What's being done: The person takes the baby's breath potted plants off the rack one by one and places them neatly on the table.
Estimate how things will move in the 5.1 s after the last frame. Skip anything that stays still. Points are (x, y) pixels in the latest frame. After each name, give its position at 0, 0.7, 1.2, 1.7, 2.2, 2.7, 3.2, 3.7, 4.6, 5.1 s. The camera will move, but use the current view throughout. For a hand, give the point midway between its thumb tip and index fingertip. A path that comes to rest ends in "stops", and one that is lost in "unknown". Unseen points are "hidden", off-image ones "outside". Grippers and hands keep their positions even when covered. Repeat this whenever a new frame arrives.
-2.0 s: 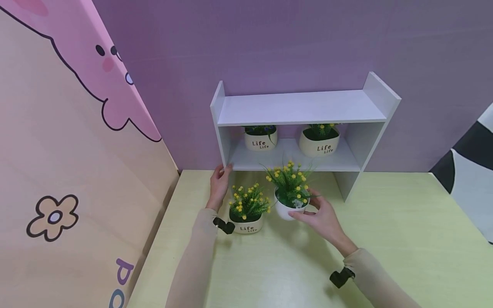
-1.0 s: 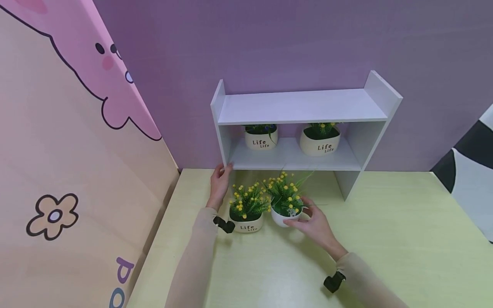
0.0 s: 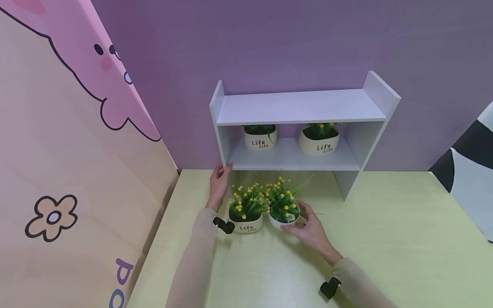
right hand: (297, 211) (300, 209) (303, 199) (307, 185) (305, 168) (298, 156) (291, 147) (285, 140) (275, 138) (280, 137)

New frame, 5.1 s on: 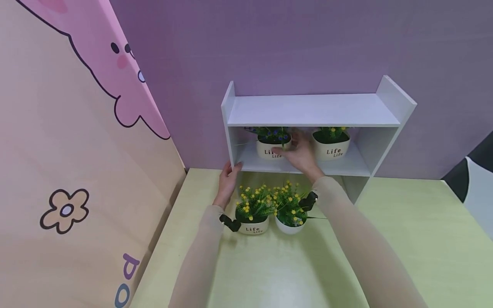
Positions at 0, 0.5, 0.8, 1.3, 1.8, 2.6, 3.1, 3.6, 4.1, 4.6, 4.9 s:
blue flowers in cream oval pot: (273, 143) (274, 144) (276, 146) (279, 150) (281, 152) (287, 156) (289, 158) (293, 160) (299, 164) (306, 167) (309, 169)
right hand: (289, 140) (289, 142) (291, 146) (296, 149) (299, 152) (307, 156) (310, 157) (314, 160) (319, 165) (327, 168) (329, 171)

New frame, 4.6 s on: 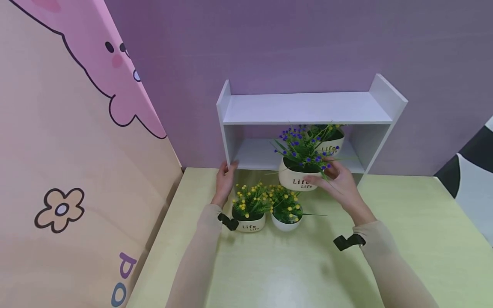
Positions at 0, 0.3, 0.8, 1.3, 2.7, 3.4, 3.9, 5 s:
blue flowers in cream oval pot: (301, 165) (304, 167) (312, 170) (317, 173) (330, 191) (325, 203) (324, 207) (324, 213)
right hand: (322, 166) (324, 168) (330, 173) (335, 177) (346, 194) (342, 206) (343, 207) (340, 211)

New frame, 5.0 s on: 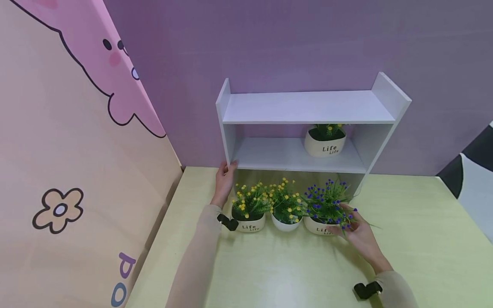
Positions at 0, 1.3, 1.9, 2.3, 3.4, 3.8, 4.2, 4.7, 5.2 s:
right hand: (341, 211) (343, 211) (346, 204) (347, 196) (357, 167) (360, 155) (358, 146) (351, 139) (345, 136)

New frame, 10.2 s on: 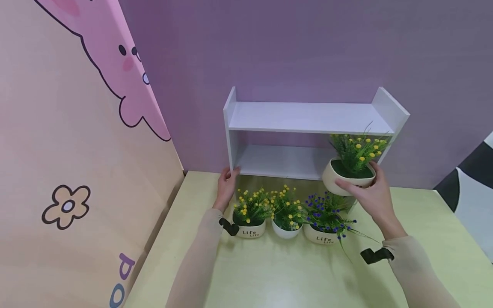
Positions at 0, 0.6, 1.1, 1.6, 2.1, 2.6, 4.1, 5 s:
yellow flowers in cream oval pot: (350, 169) (360, 173) (367, 182) (372, 189) (384, 193) (395, 200) (375, 225) (370, 227)
right hand: (361, 169) (370, 175) (377, 184) (382, 190) (393, 195) (404, 201) (383, 227) (379, 229)

